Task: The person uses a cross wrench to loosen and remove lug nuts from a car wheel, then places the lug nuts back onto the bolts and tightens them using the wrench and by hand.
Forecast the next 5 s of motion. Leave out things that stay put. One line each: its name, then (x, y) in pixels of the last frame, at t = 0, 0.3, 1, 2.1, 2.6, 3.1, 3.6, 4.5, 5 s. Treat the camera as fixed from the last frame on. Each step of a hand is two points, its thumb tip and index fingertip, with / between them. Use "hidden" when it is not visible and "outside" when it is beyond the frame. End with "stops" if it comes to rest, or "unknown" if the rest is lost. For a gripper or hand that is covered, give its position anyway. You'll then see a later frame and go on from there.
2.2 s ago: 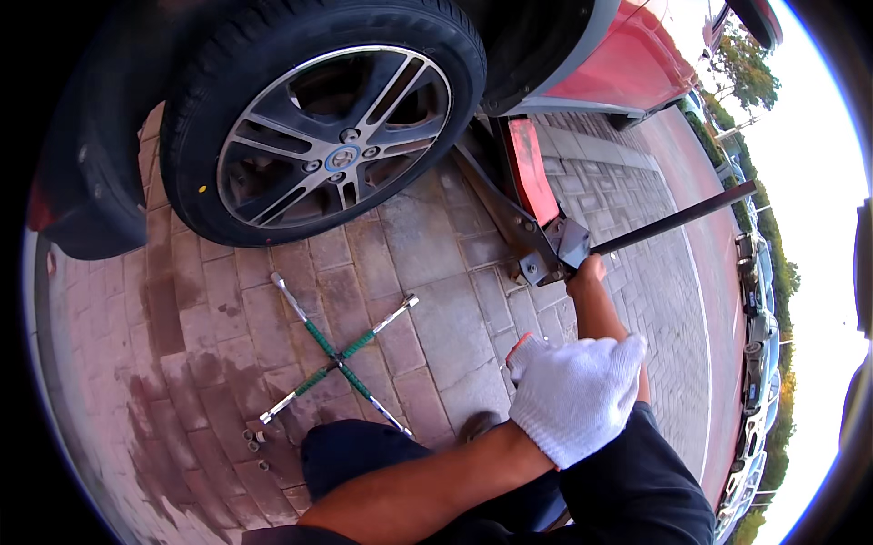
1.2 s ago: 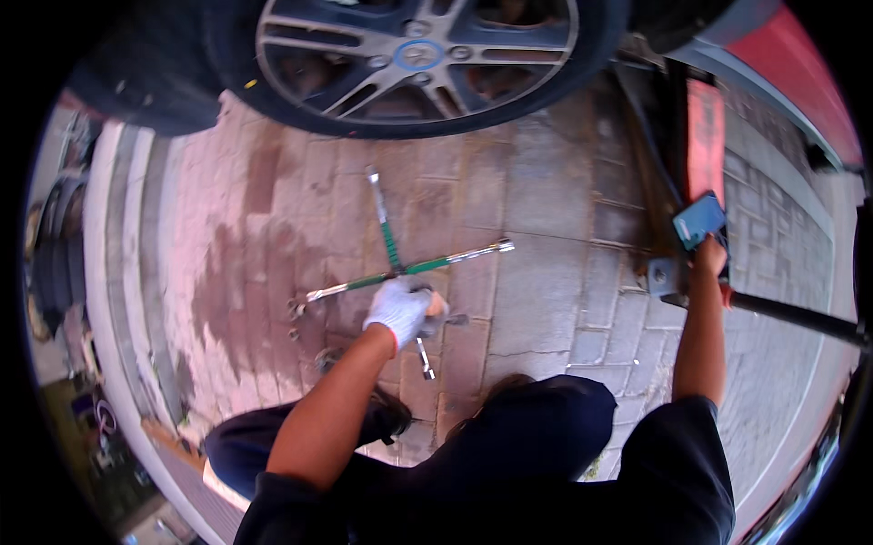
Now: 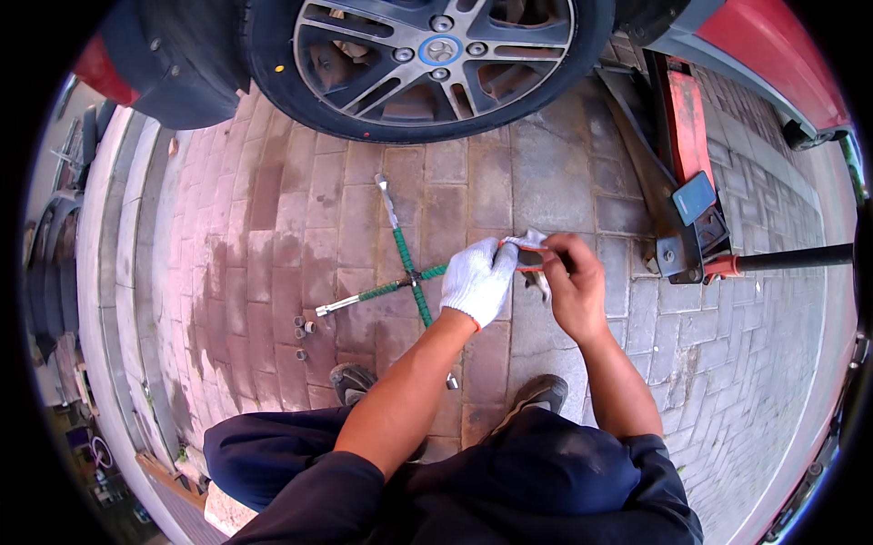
cross wrench with green grips: (413, 279) (413, 279) (413, 279) (411, 282) (451, 262) (472, 249) (470, 245) (468, 240) (454, 240)
left hand: (514, 241)/(502, 254) (511, 272)/(494, 277) (548, 308)/(529, 310) (453, 357)/(440, 358) (482, 370)/(477, 360) (508, 364)/(516, 352) (498, 352)/(503, 342) (496, 337)/(495, 325) (475, 341)/(500, 329)
right hand: (543, 256)/(535, 242) (525, 235)/(512, 236) (561, 206)/(529, 203) (463, 273)/(458, 257) (527, 243)/(524, 245) (566, 213)/(565, 216) (571, 212)/(570, 219) (486, 335)/(487, 334) (538, 231)/(526, 193)

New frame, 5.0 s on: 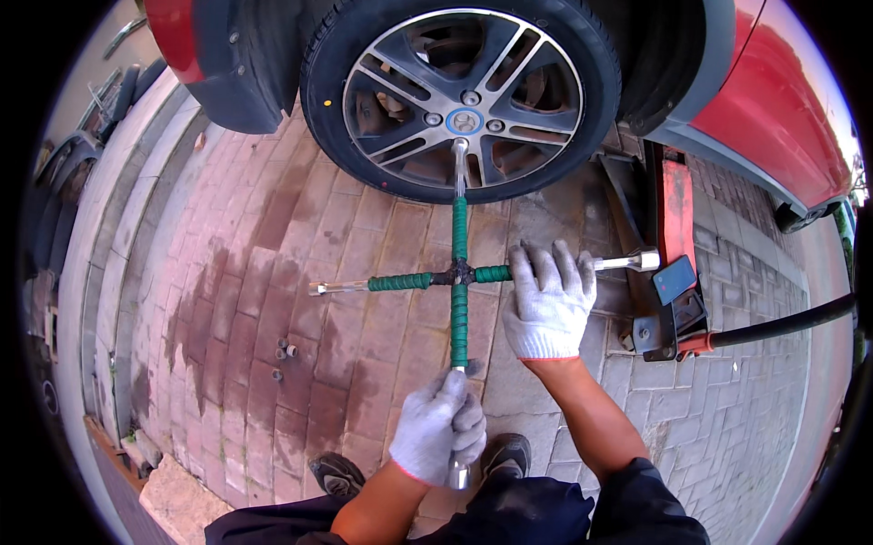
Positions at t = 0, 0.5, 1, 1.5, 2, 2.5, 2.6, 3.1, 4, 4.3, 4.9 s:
cross wrench with green grips: (460, 275) (476, 273) (473, 278) (452, 290) (444, 276) (443, 279) (447, 275) (438, 279) (466, 276) (432, 270) (445, 286)
left hand: (459, 374)/(481, 369) (474, 349)/(483, 347) (472, 355)/(476, 352) (453, 361)/(455, 363) (431, 353)/(439, 355) (449, 354)/(444, 359) (454, 352)/(447, 358) (454, 351)/(447, 363) (453, 327)/(446, 317) (415, 347)/(430, 321) (440, 394)/(454, 388)
right hand: (526, 288)/(521, 254) (468, 441)/(469, 437) (561, 50)/(606, 11) (564, 61)/(606, 30) (574, 76)/(619, 53) (577, 84)/(620, 62) (607, 82)/(645, 74) (525, 283)/(531, 258) (485, 295)/(479, 258) (502, 279)/(484, 250) (431, 405)/(426, 400)

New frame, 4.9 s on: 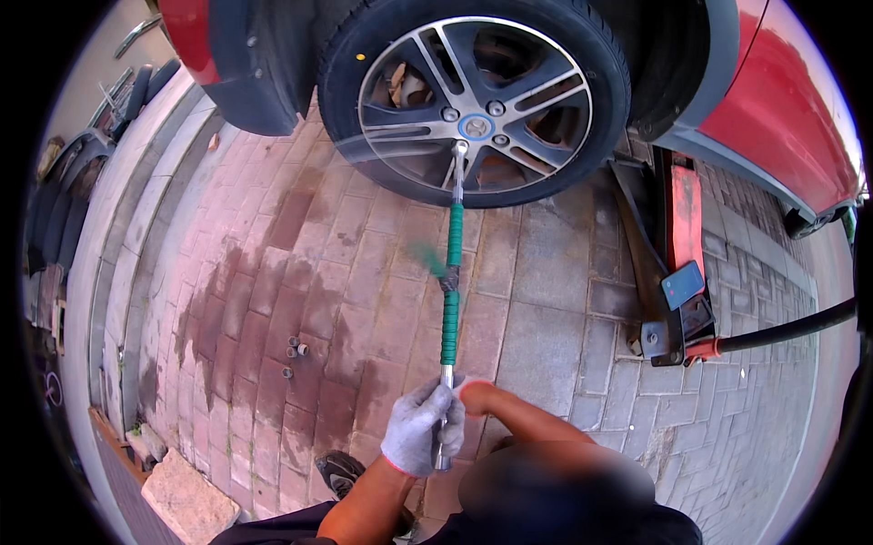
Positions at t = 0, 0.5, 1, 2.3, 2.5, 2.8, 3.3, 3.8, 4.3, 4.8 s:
cross wrench with green grips: (452, 281) (451, 280) (452, 276) (433, 281) (450, 278) (442, 298) (446, 303) (441, 290) stops
left hand: (445, 391)/(459, 385) (447, 360)/(459, 363) (460, 359)/(464, 370) (426, 307)/(425, 306) (414, 356)/(408, 350) (446, 430)/(445, 437) (455, 428)/(456, 436) (428, 404)/(452, 412) (425, 407)/(459, 414) (438, 409)/(451, 420)
right hand: (436, 403)/(431, 399) (478, 313)/(478, 302) (368, 280)/(361, 262) (410, 369)/(409, 390) (428, 311)/(417, 331) (426, 305)/(414, 329) (429, 311)/(422, 337) (489, 279)/(493, 284) (529, 155)/(541, 136) (529, 162)/(541, 139)

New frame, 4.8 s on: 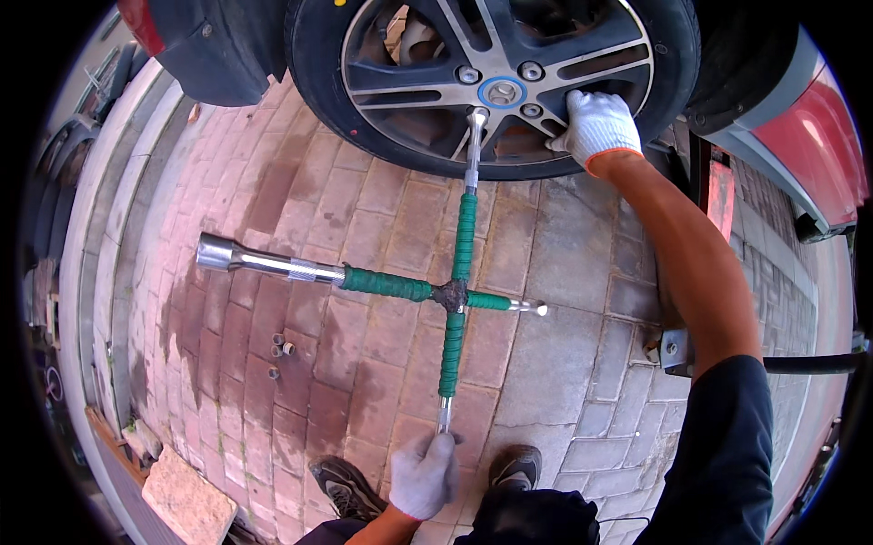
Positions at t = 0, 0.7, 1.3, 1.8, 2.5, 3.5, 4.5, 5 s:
cross wrench with green grips: (454, 296) (461, 325) (481, 287) (479, 286) (469, 307) (479, 282) (542, 294) (580, 323)
left hand: (446, 437)/(460, 445) (457, 438)/(473, 447) (441, 417)/(491, 444) (443, 419)/(494, 451) (448, 422)/(490, 454) (451, 412)/(497, 450) (521, 462)/(545, 488) (518, 460)/(572, 507)
right hand: (561, 141)/(578, 115) (452, 290)/(436, 259) (454, 431)/(440, 411) (491, 378)/(491, 367) (421, 301)/(390, 263) (526, 347)/(526, 331) (626, 287)/(637, 295) (668, 273)/(663, 220)

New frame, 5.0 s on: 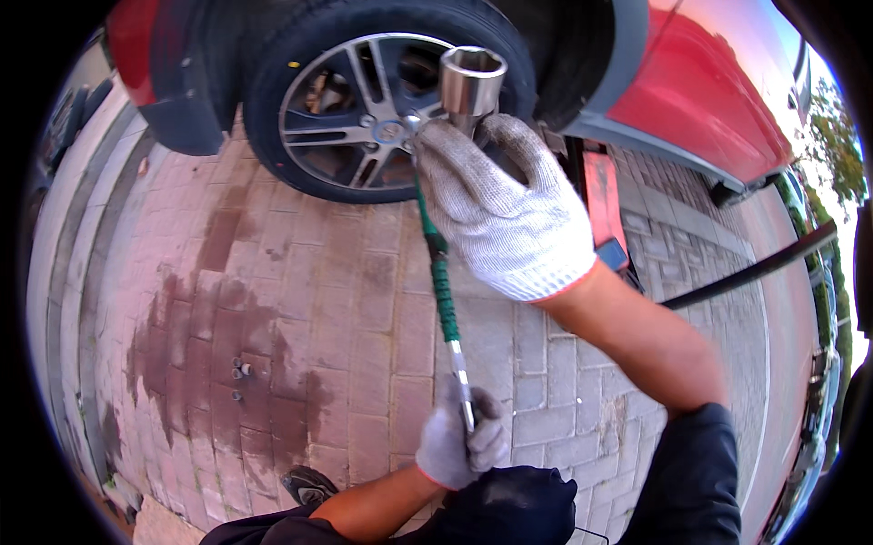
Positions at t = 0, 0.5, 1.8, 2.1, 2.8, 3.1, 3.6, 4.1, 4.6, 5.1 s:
cross wrench with green grips: (436, 245) (437, 242) (418, 251) (439, 241) (449, 241) (454, 232) (447, 244) stops
left hand: (440, 382)/(495, 412) (433, 371)/(485, 396) (424, 382)/(468, 406) (439, 368)/(490, 390) (442, 374)/(506, 398) (447, 374)/(513, 398) (438, 373)/(498, 402) (443, 373)/(500, 396) stops
right hand: (483, 203)/(464, 171) (406, 414)/(397, 412) (511, 247)/(511, 206) (429, 347)/(422, 338) (398, 421)/(384, 413) (401, 417)/(392, 418) (395, 425)/(389, 428) (409, 381)/(406, 385) (426, 358)/(420, 367) (430, 361)/(426, 369)

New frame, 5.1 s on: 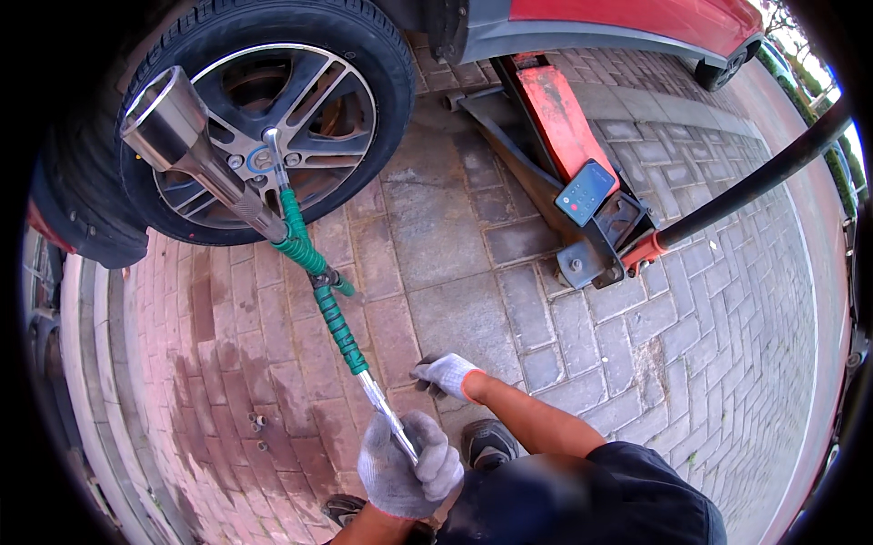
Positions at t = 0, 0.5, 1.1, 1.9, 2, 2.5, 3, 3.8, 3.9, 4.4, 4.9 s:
cross wrench with green grips: (323, 279) (327, 278) (275, 300) (350, 270) (356, 274) (353, 311) (317, 301) (300, 270) (265, 286) (268, 272) (273, 271)
car wheel with alloy rim: (262, 159) (262, 159) (262, 159) (264, 157) (266, 162) (244, 168) stops
left hand: (371, 416)/(435, 434) (383, 412)/(444, 436) (400, 406)/(445, 430) (428, 393)/(458, 415) (432, 397)/(459, 416) (455, 434)/(465, 449) (428, 444)/(441, 458) (391, 423)/(426, 442) (356, 428)/(388, 447) (355, 414)/(387, 435) (353, 416)/(394, 439)
right hand: (413, 371)/(415, 377) (418, 337)/(418, 347) (189, 104)/(215, 86) (410, 197)/(411, 185) (444, 207)/(419, 193) (431, 242)/(448, 241) (404, 219)/(419, 220) (396, 351)/(404, 329) (389, 404)/(392, 387) (379, 392)/(377, 407) (382, 396)/(376, 397)

